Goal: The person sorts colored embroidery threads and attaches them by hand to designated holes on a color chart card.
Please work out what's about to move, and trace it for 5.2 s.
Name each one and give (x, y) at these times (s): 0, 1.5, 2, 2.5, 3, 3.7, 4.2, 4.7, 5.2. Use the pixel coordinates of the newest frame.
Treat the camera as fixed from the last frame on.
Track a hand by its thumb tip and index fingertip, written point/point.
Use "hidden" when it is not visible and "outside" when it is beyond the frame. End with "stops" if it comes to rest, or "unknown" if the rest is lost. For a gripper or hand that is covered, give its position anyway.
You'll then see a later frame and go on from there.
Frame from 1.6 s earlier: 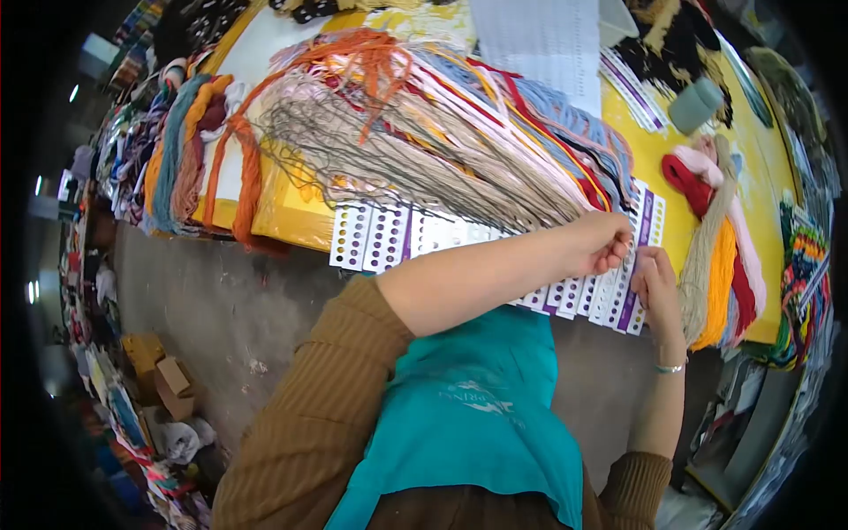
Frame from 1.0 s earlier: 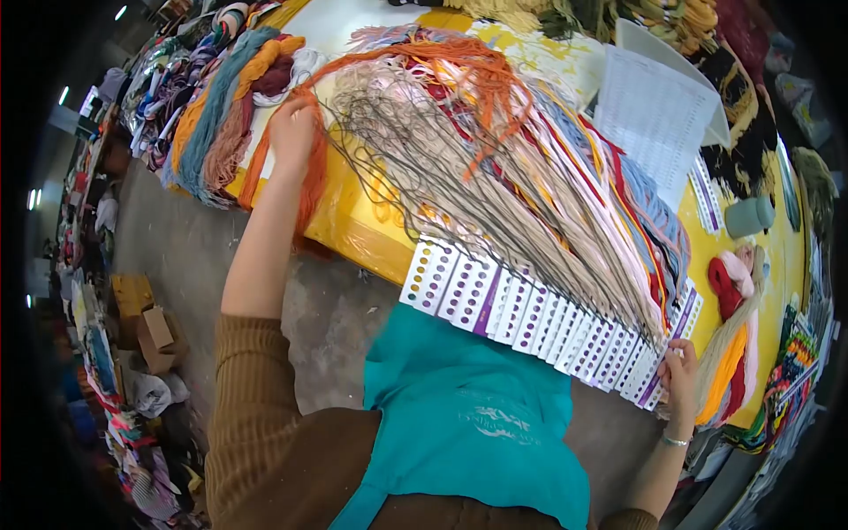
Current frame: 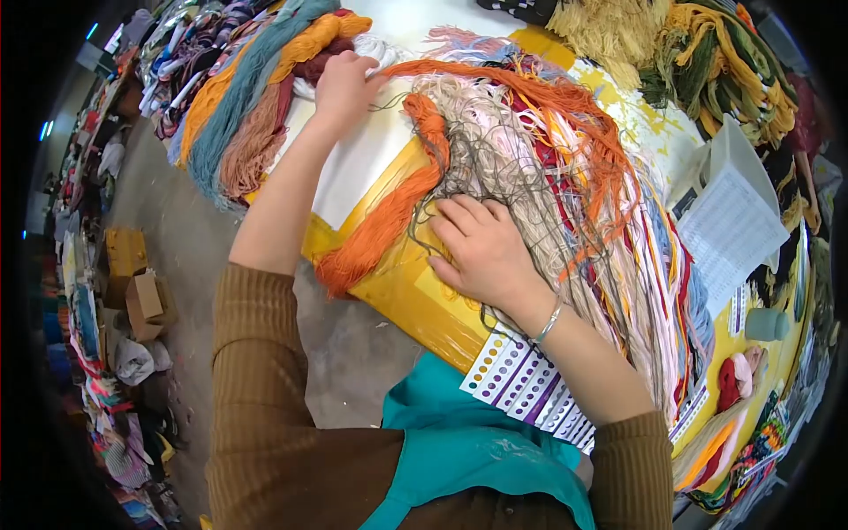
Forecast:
long orange thread bundle: (444, 68) hidden hidden (219, 391) (247, 436) (357, 372) (356, 341) (365, 363) (349, 337)
right hand: (440, 259)/(441, 226) (659, 138)/(657, 135) (326, 253)/(375, 14) (297, 465)/(291, 448) (415, 479)/(409, 456) (466, 338)/(455, 310) (655, 341)/(656, 329) (741, 298)/(742, 292) (730, 294)/(725, 292)

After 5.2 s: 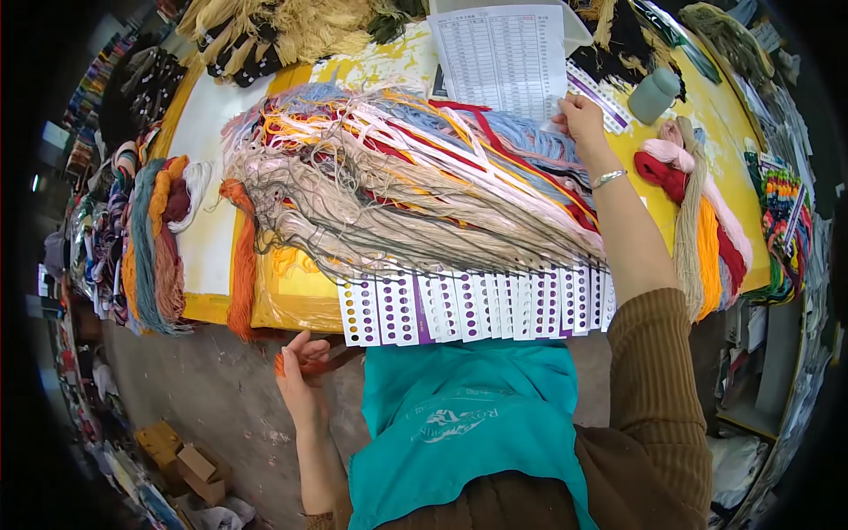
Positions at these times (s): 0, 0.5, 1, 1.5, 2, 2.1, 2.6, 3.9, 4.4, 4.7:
long orange thread bundle: (286, 364) (282, 360) (312, 360) (298, 353) (291, 351) (290, 350) (293, 349) (307, 360) (276, 358) (279, 355)
left hand: (283, 350)/(302, 333) (283, 345)/(301, 324) (281, 337)/(325, 311) (307, 348)/(317, 323) (306, 357)/(309, 322) (305, 354)/(307, 321) (316, 345)/(311, 320) (309, 356)/(318, 325) (281, 349)/(291, 335) (283, 345)/(297, 334)
right hand: (560, 100)/(557, 103) (569, 96)/(573, 90) (330, 353)/(329, 349) (338, 345)/(337, 344) (337, 339)/(338, 339) (336, 341)/(336, 340) (332, 344)/(333, 342) (345, 360)/(343, 359) (463, 157)/(469, 124) (470, 119)/(475, 100)

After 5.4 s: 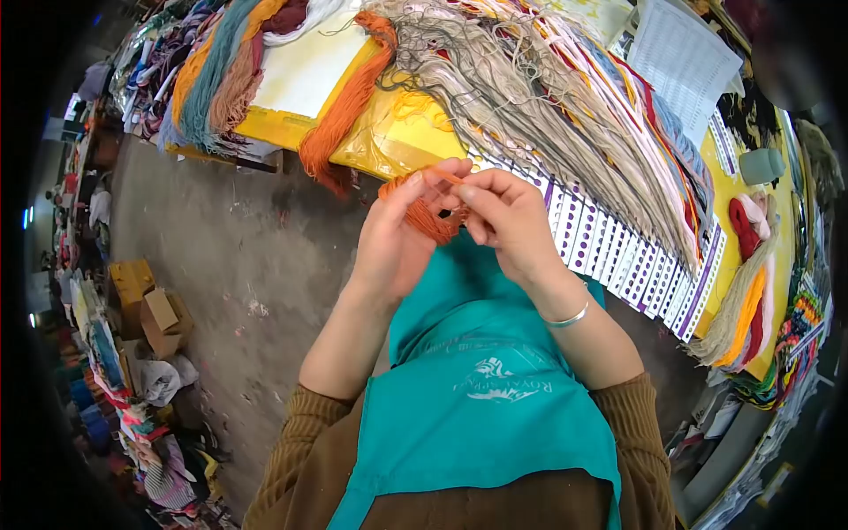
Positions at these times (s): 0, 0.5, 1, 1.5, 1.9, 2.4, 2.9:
long orange thread bundle: (424, 209) (396, 189) (397, 187) (393, 196) (351, 221) (277, 254) (273, 243)
thin orange thread strand: hidden hidden hidden hidden (514, 163) (679, 189) (692, 260)
left hand: (415, 175)/(454, 162) (437, 194)/(440, 162) (436, 193)/(440, 161) (410, 182)/(429, 179) (285, 193)/(287, 210) (214, 234)/(217, 245) (203, 199)/(215, 170)
right hand: (466, 189)/(460, 192) (461, 201)/(455, 202) (465, 194)/(460, 193) (473, 193)/(468, 201) (608, 133)/(597, 138) (817, 152)/(816, 158) unknown

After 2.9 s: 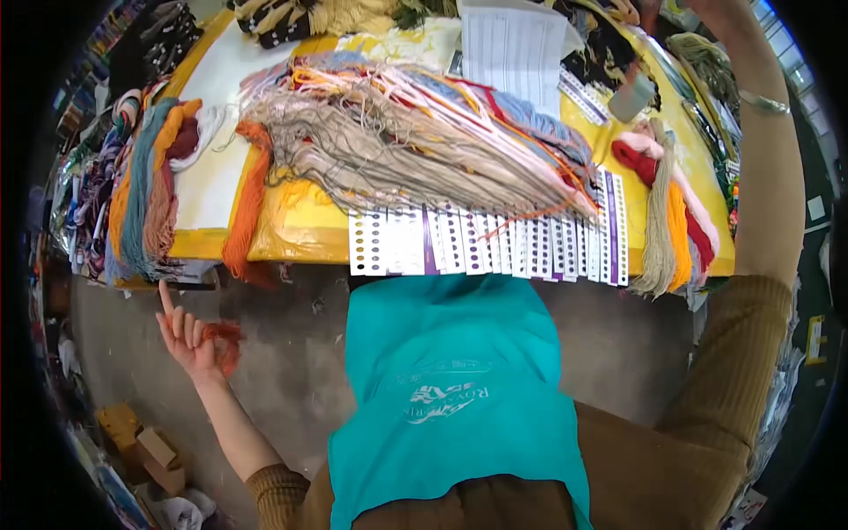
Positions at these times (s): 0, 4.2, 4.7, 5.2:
long orange thread bundle: (223, 338) hidden (159, 247) (250, 310)
thin orange thread strand: (556, 209) hidden (160, 151) (518, 95)

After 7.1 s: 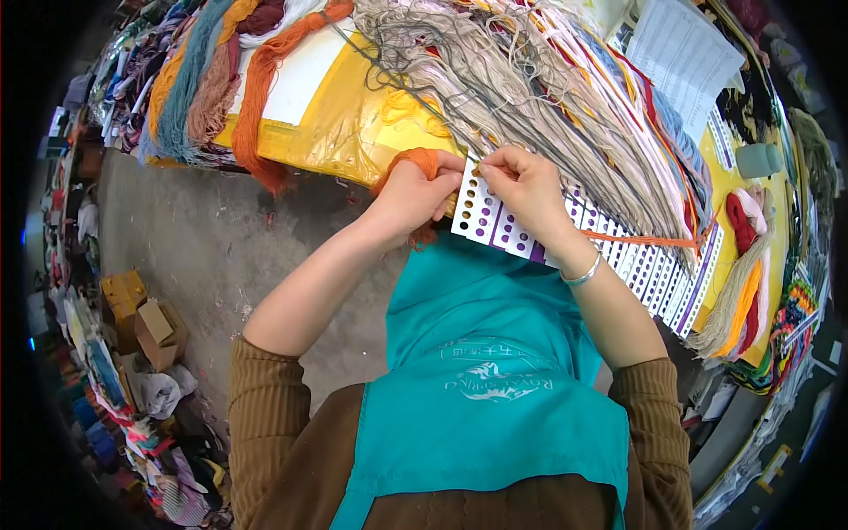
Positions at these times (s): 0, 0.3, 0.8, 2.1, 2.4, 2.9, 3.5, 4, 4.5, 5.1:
long orange thread bundle: (416, 160) (421, 155) (402, 140) (320, 111) (319, 46) (433, 184) (442, 203) (447, 205) (443, 194) (299, 203)
thin orange thread strand: (636, 240) (640, 242) (634, 225) (412, 112) (402, 79) (418, 85) stops
white punched color chart card: (474, 201) (480, 202) (473, 205) (475, 207) (476, 207) (480, 218) stops
left hand: (463, 177)/(470, 169) (466, 172)/(473, 170) (432, 160)/(431, 168) (341, 42)/(326, 49) outside (442, 133)/(491, 138) (452, 161)/(490, 154) (455, 162)/(500, 157) (466, 170)/(497, 168) (216, 181)/(214, 205)
right hand: (485, 171)/(487, 170) (487, 172)/(488, 172) (484, 175)/(487, 170) (483, 185)/(485, 155) (484, 182)/(485, 154) (450, 183)/(446, 178) (479, 194)/(474, 181) (475, 195)/(473, 191) (491, 194)/(489, 196) (718, 127)/(725, 158)

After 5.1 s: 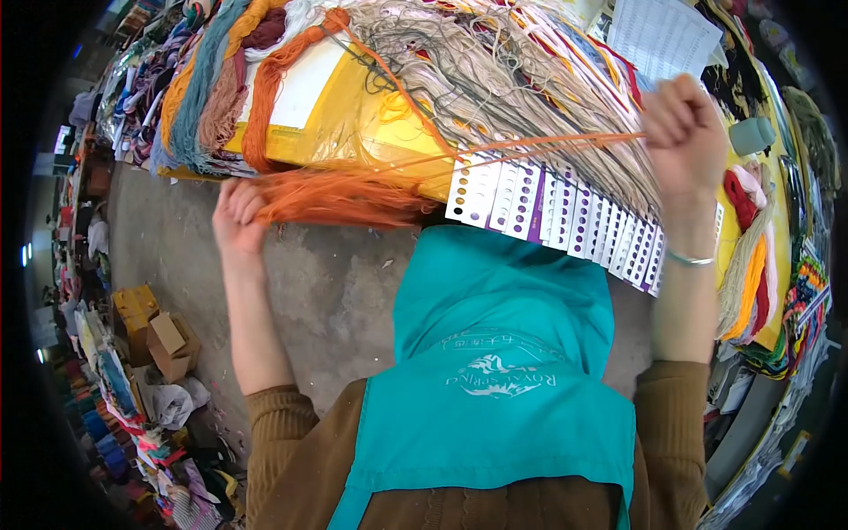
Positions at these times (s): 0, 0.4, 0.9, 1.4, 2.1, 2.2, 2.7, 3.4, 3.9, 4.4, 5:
long orange thread bundle: (305, 199) (249, 253) (428, 174) (428, 158) (447, 147) (416, 139) (437, 147) (320, 64) (413, 145) (434, 184) (453, 187)
thin orange thread strand: (556, 139) (677, 193) (618, 195) (622, 191) (622, 190) (622, 188) (621, 187) (403, 74) (424, 57) stops
white punched color chart card: (514, 197) (514, 197) (496, 193) (482, 190) (486, 189) (484, 192) (482, 193) (510, 219) hidden hidden hidden
left hand: (228, 179)/(225, 200) (187, 212)/(193, 215) (473, 183)/(478, 188) (462, 163)/(471, 165) (469, 165)/(471, 170) (444, 155)/(447, 159) (471, 161)/(479, 177) outside (406, 92)/(457, 99) (435, 139)/(480, 138) (462, 147)/(502, 143)
right hand: (683, 82)/(695, 111) (800, 134)/(799, 131) (484, 195)/(473, 168) (501, 165)/(502, 167) (497, 168)/(501, 165) (492, 170)/(499, 162) (483, 157)/(493, 150) (487, 187)/(495, 156) (468, 158)/(468, 146) (491, 172)/(487, 171) (473, 181)/(471, 175)

